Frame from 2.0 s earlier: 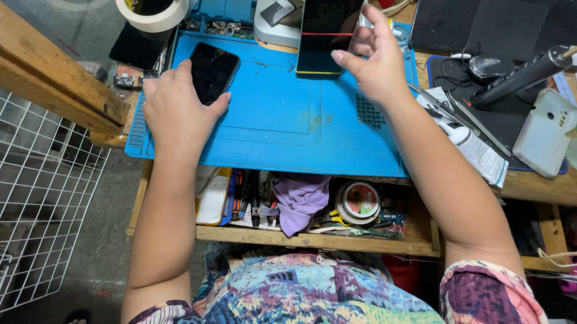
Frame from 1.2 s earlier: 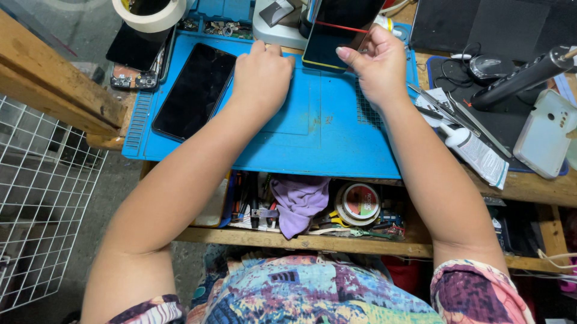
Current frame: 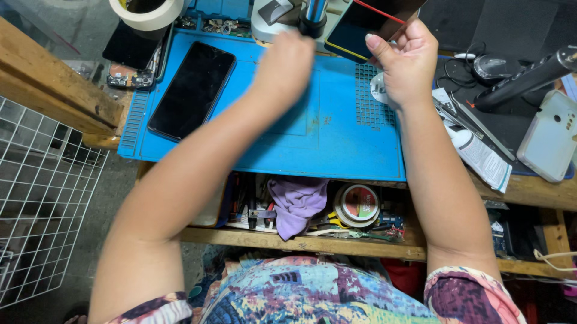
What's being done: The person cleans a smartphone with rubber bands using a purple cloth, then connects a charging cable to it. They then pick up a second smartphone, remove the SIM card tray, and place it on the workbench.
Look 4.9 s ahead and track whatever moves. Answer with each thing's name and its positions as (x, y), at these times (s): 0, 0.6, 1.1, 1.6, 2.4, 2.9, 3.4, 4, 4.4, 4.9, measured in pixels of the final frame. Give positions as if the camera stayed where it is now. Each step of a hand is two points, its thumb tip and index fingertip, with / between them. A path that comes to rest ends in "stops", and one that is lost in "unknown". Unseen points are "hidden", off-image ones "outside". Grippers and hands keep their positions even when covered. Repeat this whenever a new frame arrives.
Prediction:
light green smartphone with rubber bands: (376, 14) (374, 15) (372, 15) (375, 15) (374, 17) (376, 18) (377, 18) (368, 27) (367, 29) (370, 20)
left hand: (302, 53)/(302, 51) (277, 47)/(277, 42) (292, 43)/(292, 43) (286, 34)/(284, 36) (299, 47)/(296, 44) (298, 47)/(290, 45) (297, 53)/(292, 55) (298, 48)/(289, 50) (258, 59)/(254, 62) (251, 69)/(240, 62)
right hand: (369, 37)/(380, 21) (367, 39)/(381, 28) (366, 41)/(378, 28) (368, 42)/(381, 29) (366, 43)/(379, 27) (368, 44)/(381, 27) (370, 45)/(382, 29) (363, 52)/(373, 33) (363, 53)/(374, 32) (365, 51)/(375, 29)

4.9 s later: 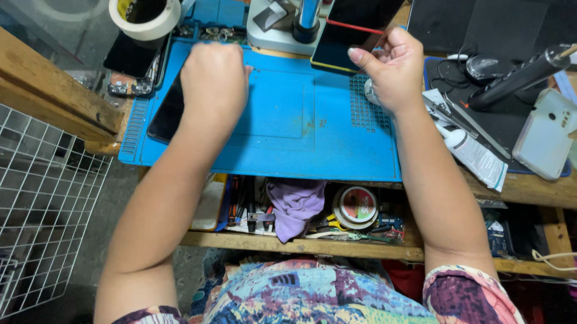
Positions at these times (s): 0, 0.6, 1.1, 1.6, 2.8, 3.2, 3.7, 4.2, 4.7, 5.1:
light green smartphone with rubber bands: (356, 22) (344, 28) (320, 138) (319, 147) (324, 152) (320, 149) (321, 148) stops
purple cloth: (294, 205) (294, 205) (294, 205) (294, 205) (294, 205) (345, 229) (371, 204) (369, 200) (364, 200) (361, 196)
left hand: (243, 73)/(232, 67) (244, 68)/(237, 62) (242, 68)/(239, 44) (240, 67)/(236, 53) (291, 193)/(304, 119) (289, 182)/(298, 120) (289, 178)/(299, 122) (287, 177)/(297, 121) stops
right hand: (352, 52)/(362, 30) (345, 59)/(354, 42) (354, 147)/(342, 137) (352, 180)/(333, 158) (321, 212)/(314, 190) (382, 244)/(391, 234) (376, 194)/(363, 179) (383, 192)/(372, 180) (359, 194)/(345, 179) (353, 189)/(342, 176)

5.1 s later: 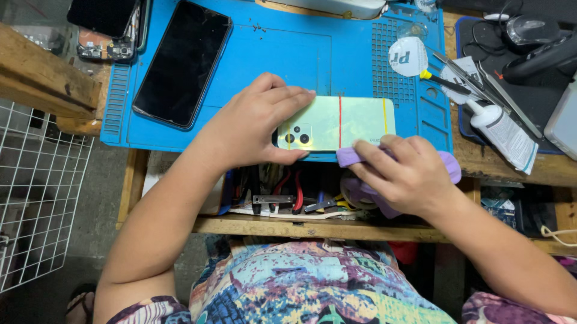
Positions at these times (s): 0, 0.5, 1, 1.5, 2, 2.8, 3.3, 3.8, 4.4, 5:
light green smartphone with rubber bands: (336, 123) (337, 126) (343, 134) (349, 142) (349, 141) (344, 130) (347, 123) (353, 127) (348, 155) (359, 137)
purple cloth: (383, 184) (382, 183) (392, 178) (393, 181) (395, 178) (344, 173) (353, 168) (351, 172) (382, 189) (386, 184)
left hand: (300, 155)/(310, 95) (297, 158)/(320, 86) (315, 158)/(334, 96) (318, 144)/(331, 126) (316, 144)/(330, 115) (305, 136)/(317, 116) (307, 132)/(316, 109) (309, 133)/(315, 113) (314, 162)/(319, 148) (311, 184)/(318, 67)
right hand: (370, 173)/(359, 159) (370, 159)/(378, 125) (382, 140)/(392, 132) (388, 147)/(376, 145) (392, 152)/(397, 144) (336, 156)/(319, 138) (333, 151)/(324, 132) (340, 159)/(332, 139) (394, 172)/(399, 155) (390, 174)/(399, 188)

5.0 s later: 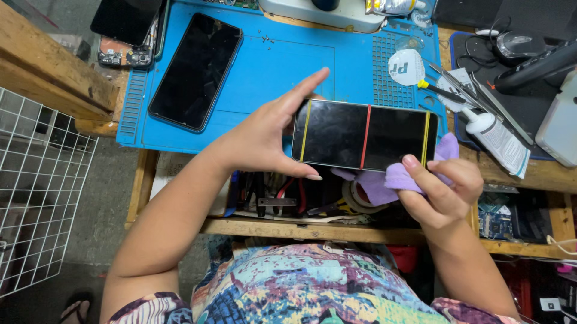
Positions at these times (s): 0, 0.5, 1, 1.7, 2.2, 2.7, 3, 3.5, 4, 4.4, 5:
light green smartphone with rubber bands: (364, 136) (357, 122) (353, 126) (352, 127) (352, 126) (353, 128) (350, 127) (350, 127) (347, 127) (350, 127) (334, 119)
purple cloth: (389, 180) (385, 176) (390, 166) (396, 168) (403, 165) (403, 168) (394, 169) (379, 166) (371, 168) (366, 171) (383, 159)
left hand: (318, 182)/(326, 71) (313, 131)/(323, 99) (317, 134)/(329, 107) (317, 135)/(332, 107) (316, 135)/(332, 106) (315, 138)/(331, 111) (316, 136)/(334, 108) (315, 138)/(330, 114) (314, 138)/(330, 114) (308, 139)/(327, 111) (323, 130)/(328, 67)
right hand: (392, 173)/(401, 186) (385, 157)/(383, 160) (394, 141)/(398, 129) (403, 134)/(405, 128) (405, 131)/(407, 130) (400, 129)/(400, 131) (383, 129)/(382, 126) (358, 135)/(360, 131) (355, 136)/(354, 129) (340, 137)/(332, 129) (371, 129)/(383, 102)

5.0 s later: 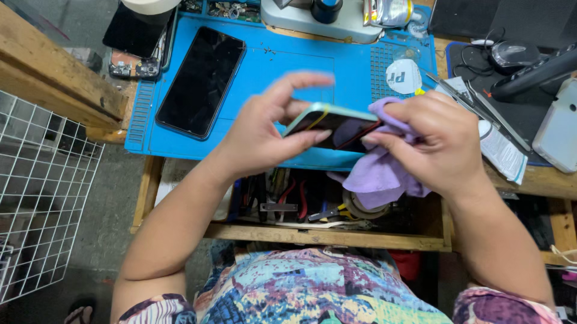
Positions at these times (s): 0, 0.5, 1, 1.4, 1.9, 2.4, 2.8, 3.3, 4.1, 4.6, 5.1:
light green smartphone with rubber bands: (335, 128) (346, 117) (349, 123) (350, 127) (351, 125) (325, 108) (319, 114) (330, 142) (332, 134) (321, 121) (323, 120)
purple cloth: (383, 167) (363, 168) (385, 155) (390, 157) (388, 159) (422, 188) (353, 205) (347, 202) stops
left hand: (324, 139)/(330, 79) (348, 125)/(355, 101) (351, 128)/(358, 104) (355, 132)/(365, 109) (354, 137)/(376, 107) (331, 92)/(337, 68) (321, 87)/(330, 67) (339, 114)/(349, 102) (338, 102)/(347, 93) (322, 86)/(331, 80) (325, 85)/(332, 80)
right hand: (371, 138)/(382, 112) (385, 134)/(390, 121) (407, 113)/(402, 120) (409, 123)/(417, 134) (392, 124)/(391, 125) (446, 161)/(454, 159) (367, 199)/(376, 178) (382, 111)/(380, 94) (379, 107)/(389, 82) (356, 129)/(358, 126) (360, 123)/(358, 124)

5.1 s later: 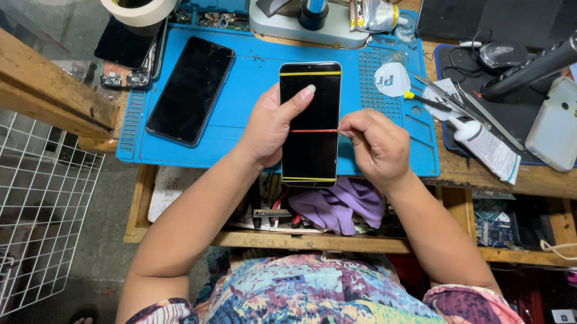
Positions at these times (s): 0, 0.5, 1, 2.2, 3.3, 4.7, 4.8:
light green smartphone with rubber bands: (310, 124) (325, 101) (376, 73) (336, 97) (336, 120) (330, 128) (325, 101)
left hand: (310, 89)/(318, 84) (302, 85)/(297, 43) (336, 141)/(339, 133) (291, 78)/(309, 70) (293, 104)/(314, 64) (307, 134)/(304, 98) (300, 114)/(291, 88)
right hand: (347, 126)/(345, 127) (346, 131)/(338, 97) (388, 108)/(380, 79) (355, 132)/(353, 99) (337, 158)/(375, 89) (412, 141)/(334, 129) (410, 139)/(365, 108)

